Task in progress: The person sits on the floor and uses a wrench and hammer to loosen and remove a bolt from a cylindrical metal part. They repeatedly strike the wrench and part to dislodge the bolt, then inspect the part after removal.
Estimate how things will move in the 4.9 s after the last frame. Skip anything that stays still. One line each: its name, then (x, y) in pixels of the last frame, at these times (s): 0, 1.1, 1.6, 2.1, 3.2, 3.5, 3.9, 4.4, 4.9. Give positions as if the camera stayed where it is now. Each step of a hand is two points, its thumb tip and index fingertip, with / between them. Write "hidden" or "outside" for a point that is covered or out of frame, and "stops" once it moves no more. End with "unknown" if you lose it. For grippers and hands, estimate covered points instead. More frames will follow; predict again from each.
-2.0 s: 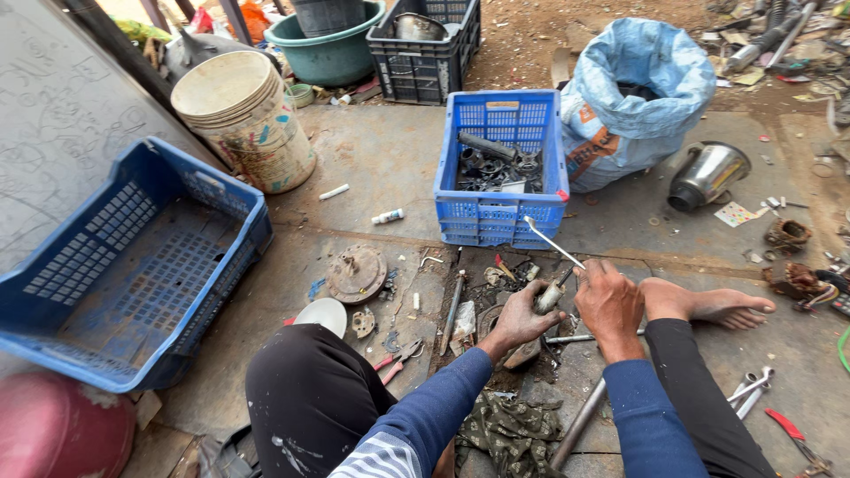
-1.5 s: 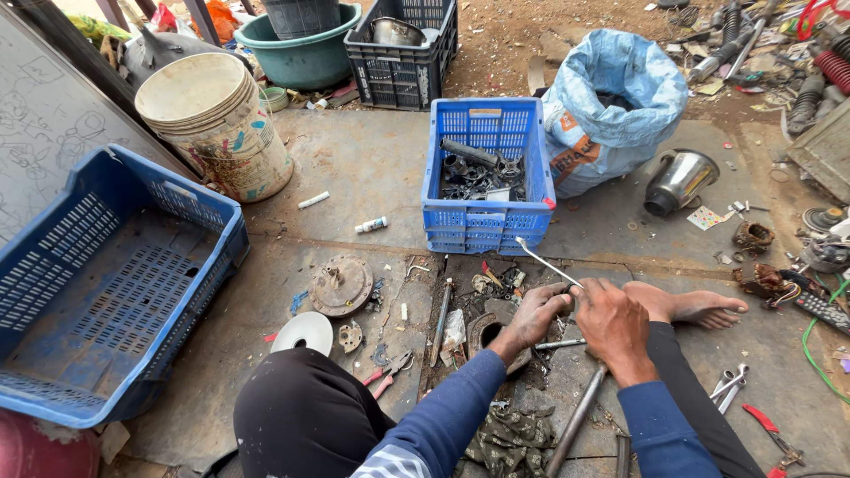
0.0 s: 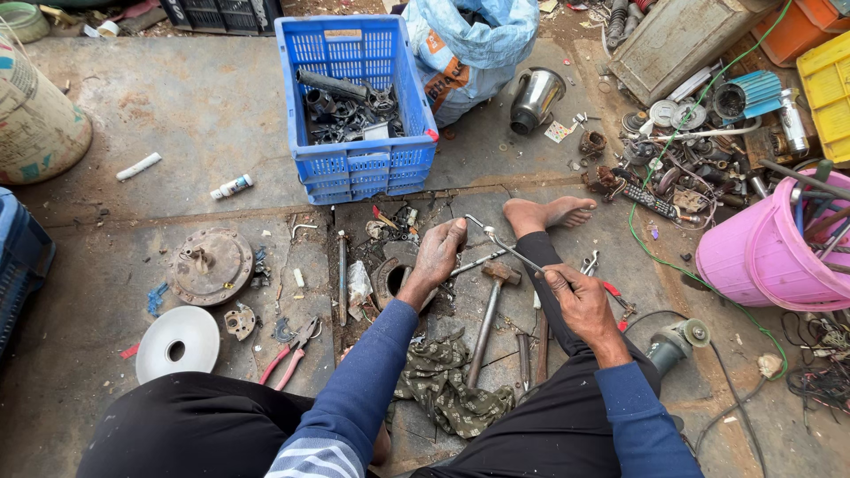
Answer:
silver ring wrench: (525, 260) (516, 226) (522, 231) (517, 231) (511, 228) (503, 216) (505, 215) (503, 223) (500, 226)
cylindrical metal part: (433, 263) (426, 261) (423, 268) (422, 265) (431, 264) (431, 265) (427, 265) (424, 285) (423, 288)
right hand: (546, 275)/(541, 271) (552, 222)/(544, 209) (558, 243)/(559, 232) (545, 244)/(552, 237) (540, 236)/(545, 224) (529, 215)/(528, 205) (530, 219)/(528, 210) (532, 232)/(522, 212) (528, 232)/(520, 219)

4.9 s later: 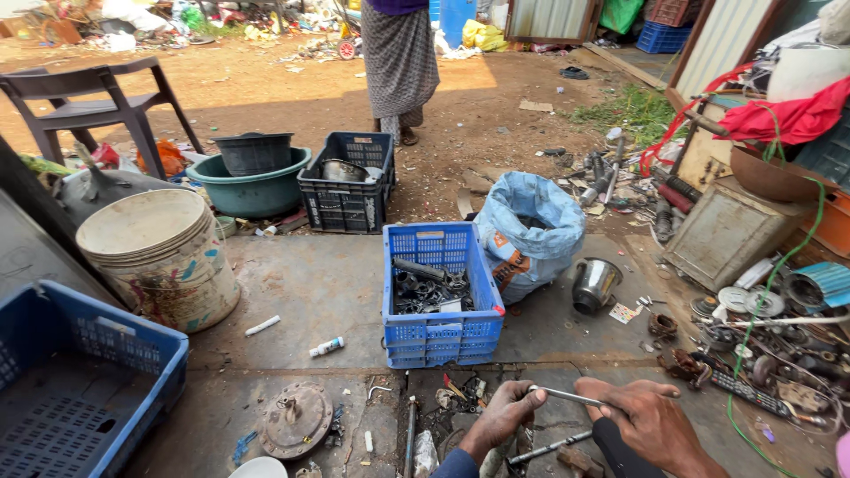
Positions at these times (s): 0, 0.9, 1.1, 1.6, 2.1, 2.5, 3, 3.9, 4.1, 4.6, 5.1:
silver ring wrench: (575, 397) (575, 402) (571, 399) (566, 398) (577, 403) (576, 405) (575, 414) (557, 386) (561, 371) (540, 383) (554, 371)
cylindrical metal part: (497, 453) (501, 456) (499, 455) (502, 442) (510, 433) (508, 433) (510, 437) (506, 437) (502, 437) (499, 435) (508, 437)
right hand: (604, 406)/(595, 392) (583, 406)/(587, 406) (585, 405)/(589, 405) (588, 407)/(588, 401) (598, 413)/(604, 415) (594, 414)/(597, 413) (597, 426)/(602, 428) (582, 408)/(579, 390) (580, 398)/(576, 385) (565, 400)/(564, 389) (576, 389)/(575, 399)

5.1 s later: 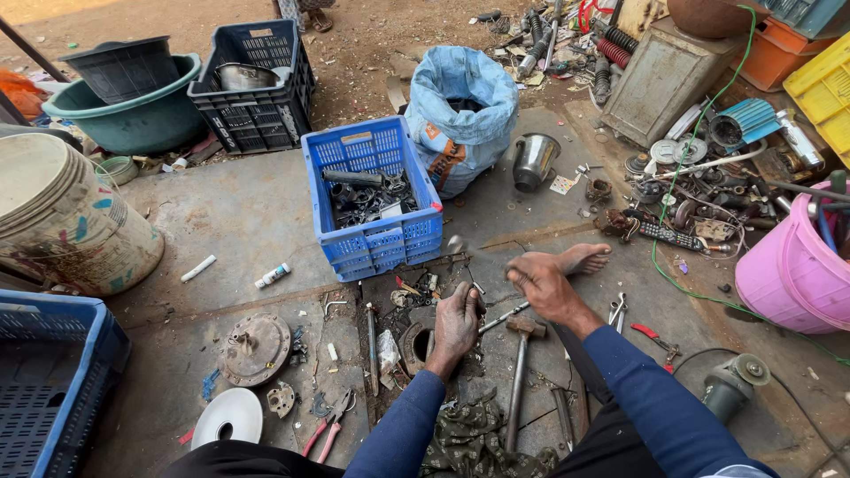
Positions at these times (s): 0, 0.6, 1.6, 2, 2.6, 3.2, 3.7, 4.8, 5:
silver ring wrench: (486, 259) (472, 280) outside (441, 261) (498, 281) (487, 287) (499, 297) (508, 291) (507, 292)
cylindrical metal part: (449, 328) (446, 329) (440, 329) (438, 329) (453, 330) (449, 321) (453, 318) (470, 320) (467, 322)
small L-shaped hex key: (477, 287) hidden hidden hidden (478, 285) (465, 272) (463, 272) hidden hidden
left hand: (476, 287)/(478, 300) (477, 292)/(476, 308) (467, 304)/(453, 283) (457, 291)/(459, 301) (477, 289)/(473, 302) (468, 275)/(461, 291) (479, 282)/(459, 290) (491, 274)/(497, 301) (490, 273)/(491, 302)
right hand: (507, 272)/(508, 280) (499, 290)/(496, 281) outside (472, 289)/(460, 289) (516, 308)/(505, 304) (504, 311)/(497, 305) (508, 308)/(502, 300) (510, 299)/(506, 293) (510, 299)/(504, 293)

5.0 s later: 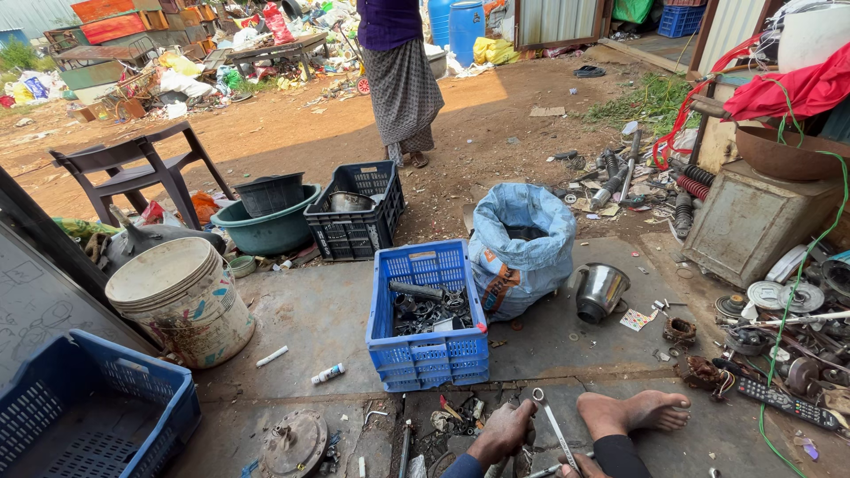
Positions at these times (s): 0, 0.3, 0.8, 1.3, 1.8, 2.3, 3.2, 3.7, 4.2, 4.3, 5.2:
silver ring wrench: (555, 429) (553, 429) (553, 431) (546, 433) (546, 436) (545, 437) (558, 444) (545, 445) (543, 447) (551, 448) (528, 451)
cylindrical metal part: (501, 454) (483, 452) (475, 450) (471, 455) (482, 453) (487, 454) (501, 456) (499, 452) (500, 452) (510, 458) (492, 452)
small L-shaped hex key: hidden hidden hidden hidden hidden (512, 404) (529, 414) (530, 412) (530, 410) (541, 417) (526, 404)
left hand: (530, 403)/(530, 436) (508, 387)/(509, 421) (498, 385)/(508, 409) (500, 379)/(494, 412) (518, 400)/(508, 429) (529, 408)/(522, 434) (544, 418)/(529, 442) (544, 445)/(524, 436) (544, 438)/(525, 443) (545, 439)/(532, 446) (533, 408)/(529, 422)
right hand: (556, 438)/(552, 430) (553, 438)/(550, 429) (553, 435)/(549, 427) (567, 418)/(563, 410) (570, 400)/(567, 394) (575, 398)/(571, 392) (553, 425)/(548, 419) (553, 469)/(548, 454) outside/(556, 463) outside/(554, 469) outside/(532, 472)

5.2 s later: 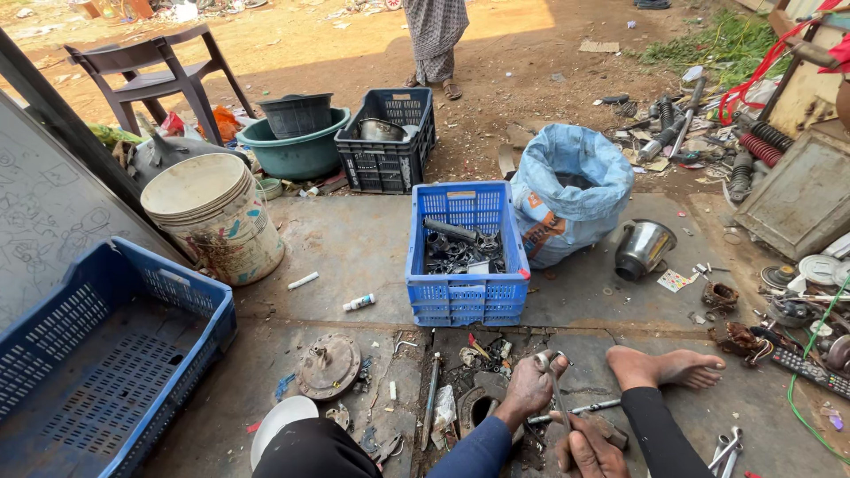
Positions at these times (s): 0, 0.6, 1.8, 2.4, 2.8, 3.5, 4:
silver ring wrench: (558, 398) (614, 389) (581, 344) (570, 336) (524, 331) (473, 321) (565, 347)
left hand: (568, 358)/(559, 371) (554, 350)/(553, 361) (560, 365)/(547, 378) (553, 363)/(548, 367) (536, 361)/(533, 368) (476, 360)/(477, 369) (542, 359)/(539, 372)
right hand: (574, 435)/(560, 417) (636, 416)/(635, 407) (571, 358)/(571, 368) (565, 343)/(572, 341) (518, 312)/(521, 303) (472, 339)/(468, 314) (560, 355)/(568, 347)

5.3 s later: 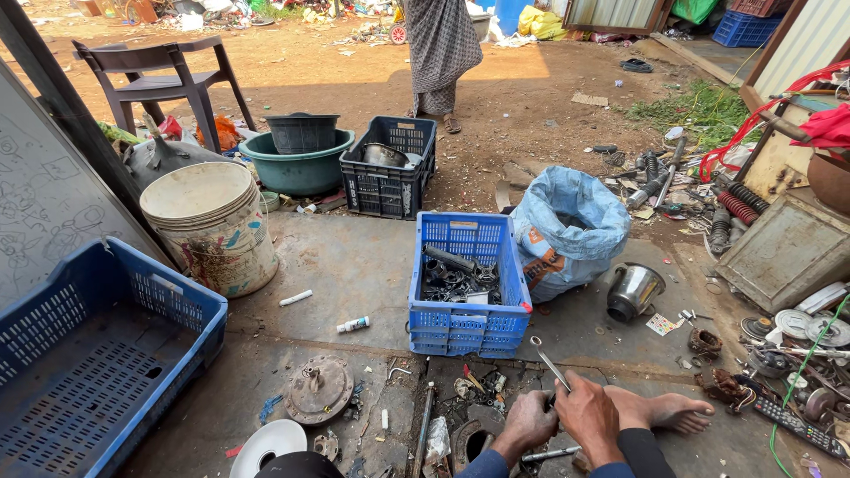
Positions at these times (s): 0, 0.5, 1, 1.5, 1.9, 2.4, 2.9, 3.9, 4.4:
silver ring wrench: (552, 368) (565, 370) (595, 387) (608, 400) stops
left hand: (557, 407)/(555, 410) (567, 402)/(563, 392) (556, 386)/(553, 396) (562, 386)/(558, 390) stops
right hand: (557, 382)/(567, 387) (566, 382)/(578, 389) (609, 411)/(612, 401) (629, 419)/(627, 405) (631, 418)/(627, 404) (632, 422)/(628, 409) (643, 421)/(641, 410) (640, 405)/(642, 395) (636, 411)/(642, 403)

